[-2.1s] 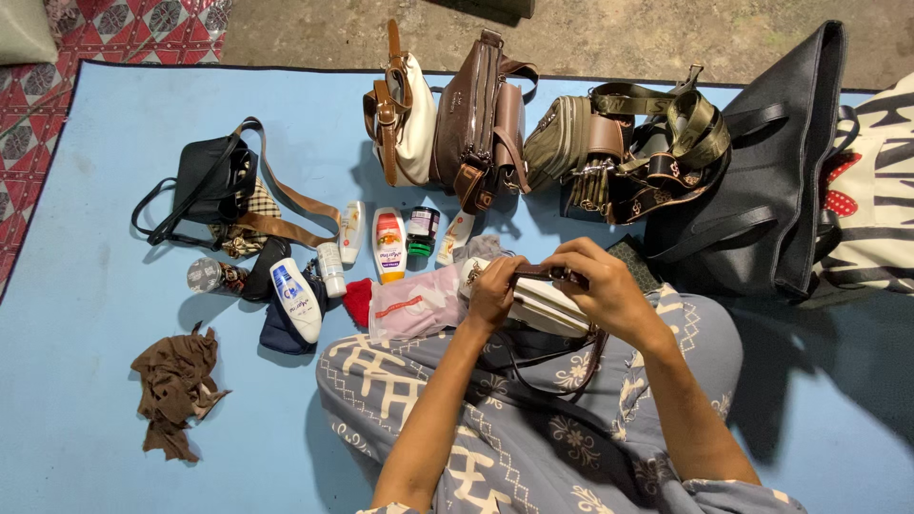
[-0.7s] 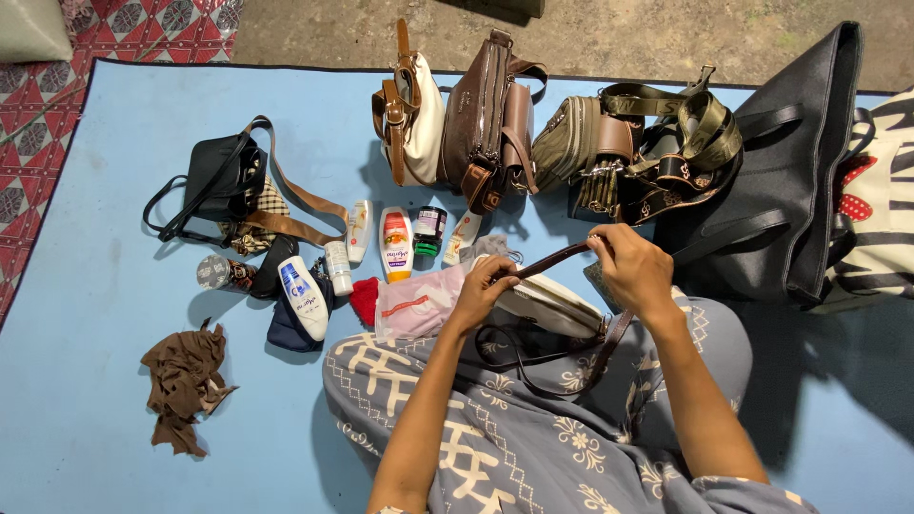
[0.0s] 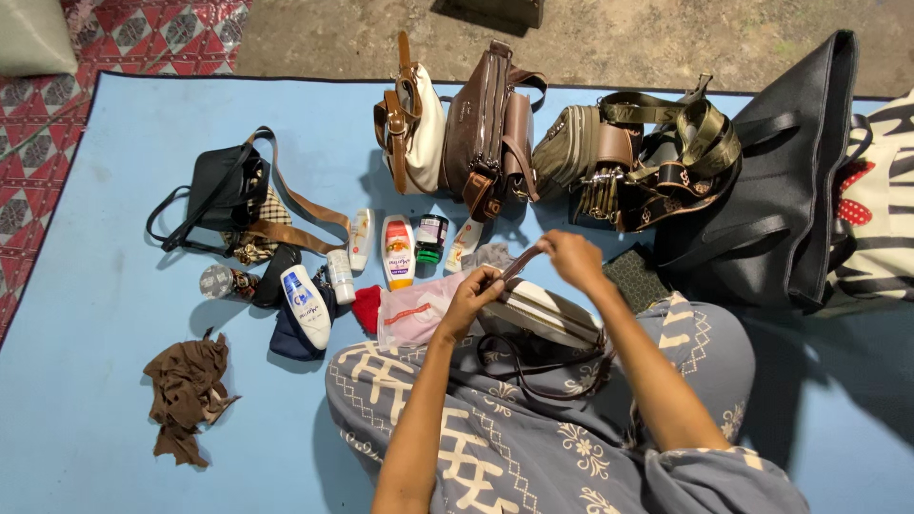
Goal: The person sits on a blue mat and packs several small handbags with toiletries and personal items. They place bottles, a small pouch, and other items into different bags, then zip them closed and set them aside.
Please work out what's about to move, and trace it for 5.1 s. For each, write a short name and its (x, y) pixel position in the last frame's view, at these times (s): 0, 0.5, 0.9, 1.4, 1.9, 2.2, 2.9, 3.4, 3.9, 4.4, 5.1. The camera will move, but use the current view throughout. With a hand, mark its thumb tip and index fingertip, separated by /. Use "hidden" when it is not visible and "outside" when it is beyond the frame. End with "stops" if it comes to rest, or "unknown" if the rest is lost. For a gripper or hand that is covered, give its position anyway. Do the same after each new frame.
small white handbag with dark brown strap: (546, 316) (547, 306) (551, 309) (560, 317) (575, 304) (577, 300) (564, 278) (558, 280) (563, 291) (573, 300) (564, 295)
left hand: (502, 284)/(504, 283) (508, 269)/(508, 262) (504, 272)/(504, 262) (501, 282)/(512, 263) (564, 246)/(570, 234) (569, 280)/(559, 214) (598, 315)/(517, 245) (585, 359)/(579, 349) (609, 369)/(619, 351) (591, 263)/(509, 213) (529, 230)/(534, 200)
right hand: (538, 245)/(541, 248) (692, 302)/(677, 267) (872, 373)/(860, 335) (877, 400)/(861, 374) (869, 324)/(848, 312) (720, 160)/(736, 143) (602, 72)/(585, 56) (610, 108)/(588, 106) (709, 97)/(691, 95) (671, 184)/(674, 104) (718, 66)/(749, 39)

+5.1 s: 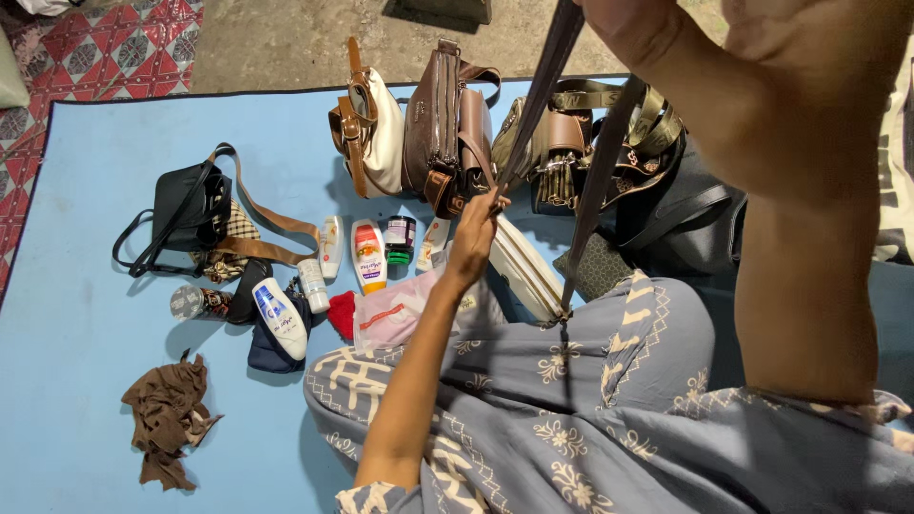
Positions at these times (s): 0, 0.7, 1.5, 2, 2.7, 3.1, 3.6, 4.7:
left hand: (496, 214)/(500, 185) (519, 232)/(523, 202) (566, 244)/(528, 195) (536, 231)/(536, 217) (503, 227)/(515, 221) stops

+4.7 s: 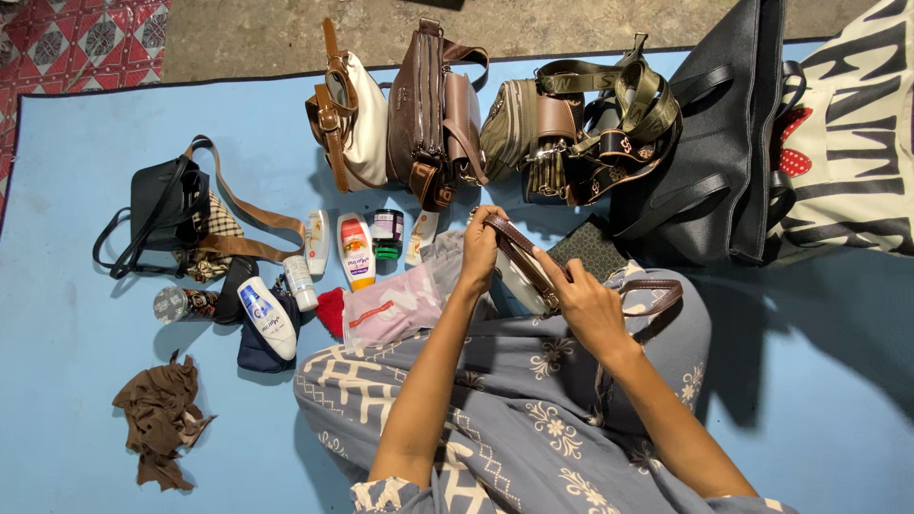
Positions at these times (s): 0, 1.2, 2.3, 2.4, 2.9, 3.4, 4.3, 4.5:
small white handbag with dark brown strap: (524, 273) (526, 268) (521, 268) (524, 269) (527, 265) (525, 264) (511, 261) (511, 257)
left hand: (495, 220)/(505, 219) (538, 245)/(551, 231) (535, 233)/(539, 220) (529, 239)/(532, 215) (508, 228)/(514, 208) (498, 241)/(502, 216) (505, 236)/(493, 227) (505, 241)/(497, 227)
right hand: (563, 287)/(540, 246) (568, 193)/(557, 159) (532, 167)/(533, 136) (537, 162)/(538, 131) (580, 250)/(569, 216) (563, 279)/(559, 256) (527, 264)/(506, 228) (522, 263)/(503, 232)

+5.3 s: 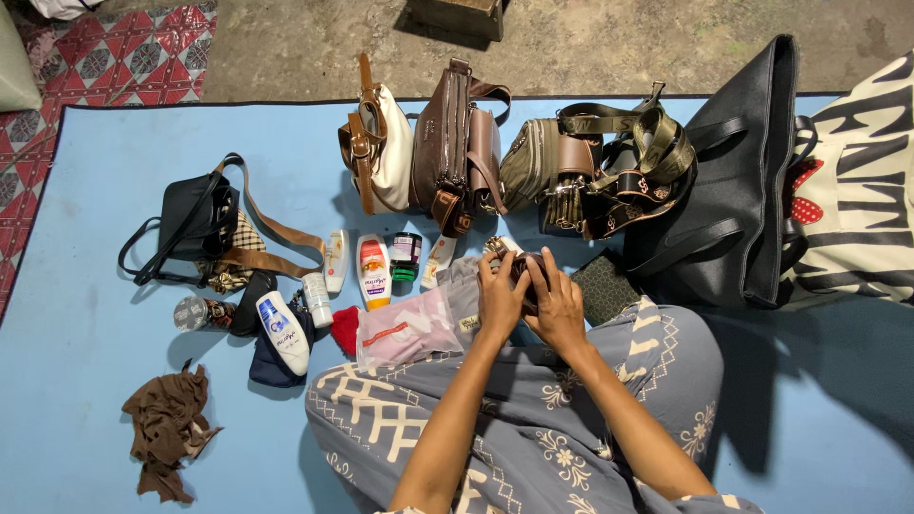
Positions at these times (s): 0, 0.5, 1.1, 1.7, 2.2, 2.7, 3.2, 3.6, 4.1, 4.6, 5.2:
small white handbag with dark brown strap: (523, 283) (518, 274) (514, 277) (539, 269) (536, 233) (367, 202) (308, 146) (345, 143) (347, 150) (349, 141) (340, 144)
left hand: (529, 273)/(514, 252) (523, 289)/(499, 266) (527, 317)/(508, 293) (535, 328)/(522, 310) (512, 312)/(479, 282) (399, 267)/(340, 265) (337, 199)/(286, 189) (347, 190)/(308, 163) (352, 191)/(315, 165) (340, 210)/(328, 178) (278, 220)/(257, 208)
right hand: (524, 311)/(533, 258) (525, 297)/(543, 250) (526, 314)/(534, 266) (542, 292)/(571, 242) (534, 258)/(581, 210) (367, 209)/(394, 143) (299, 145)/(312, 88) (317, 152)/(317, 99) (315, 136)/(331, 111) (328, 139)/(329, 121) (326, 162)/(321, 142)

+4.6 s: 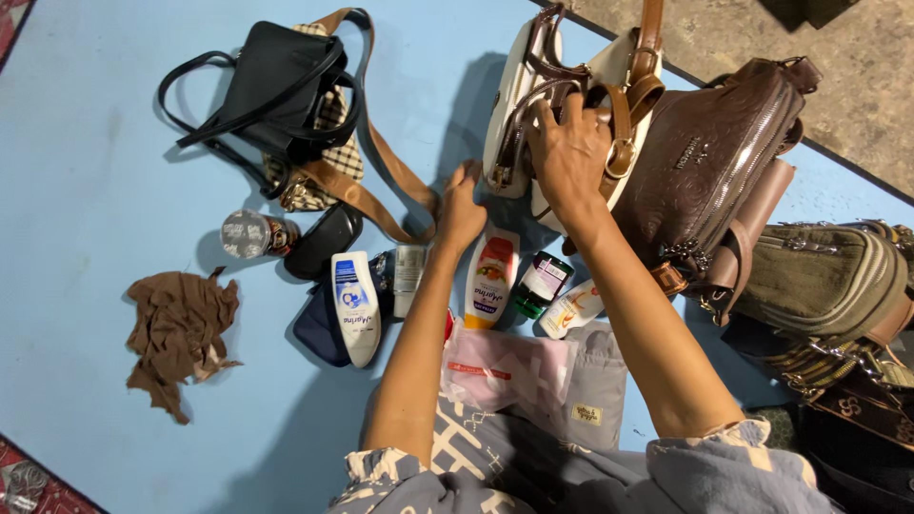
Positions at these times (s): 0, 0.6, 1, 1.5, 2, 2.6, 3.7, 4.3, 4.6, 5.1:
small black handbag: (283, 90) (283, 90) (312, 122) (460, 174) (743, 372) (679, 497) (667, 479) outside outside (649, 493)
left hand: (475, 201)/(481, 155) (392, 179)/(371, 152) (382, 157)/(374, 137) (411, 207)/(403, 175) outside/(753, 511) (655, 480)/(660, 451) (628, 469)/(641, 457) outside outside outside/(623, 502)
right hand: (526, 124)/(542, 99) (510, 159)/(519, 129) (510, 197)/(502, 173) (464, 278)/(478, 204) outside/(779, 501) outside outside outside (596, 444)/(602, 404) (515, 357)/(501, 331)

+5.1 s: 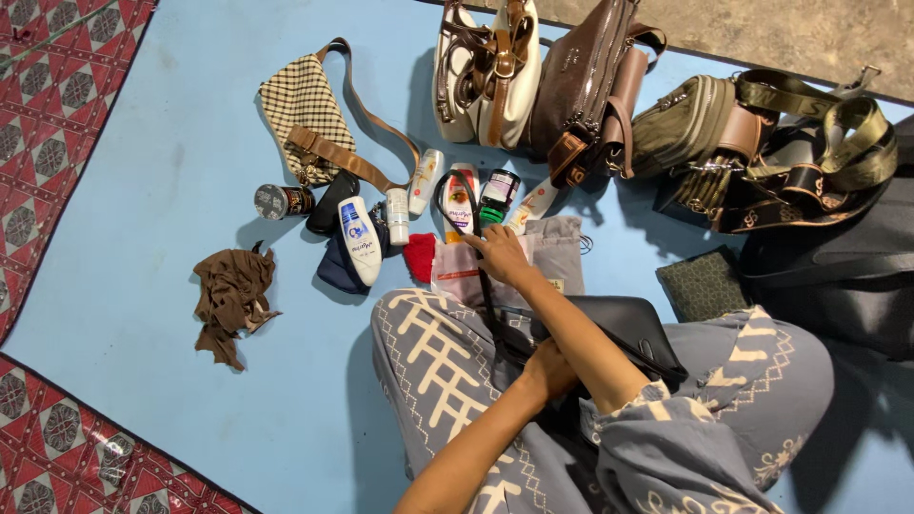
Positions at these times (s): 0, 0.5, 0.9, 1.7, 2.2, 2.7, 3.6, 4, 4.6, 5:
small black handbag: (607, 340) (608, 348) (645, 301) (631, 285) (614, 282) (628, 275) (627, 289) (626, 284) (632, 287) (627, 279)
left hand: (584, 365)/(588, 353) (604, 336)/(604, 334) (657, 310)/(651, 294) (598, 285)/(600, 253) (595, 267)/(578, 237) (606, 277)/(599, 244) (572, 297)/(589, 255) (603, 316)/(596, 251) (602, 320)/(607, 257) (609, 316)/(613, 248)
right hand: (480, 258)/(463, 236) (531, 186)/(555, 148) (815, 227)/(832, 220) (656, 286)/(649, 270) (632, 300)/(622, 273) (690, 298)/(695, 284) (667, 288)/(681, 277) (658, 297)/(673, 293) (670, 291)/(681, 283) (657, 359)/(642, 321)

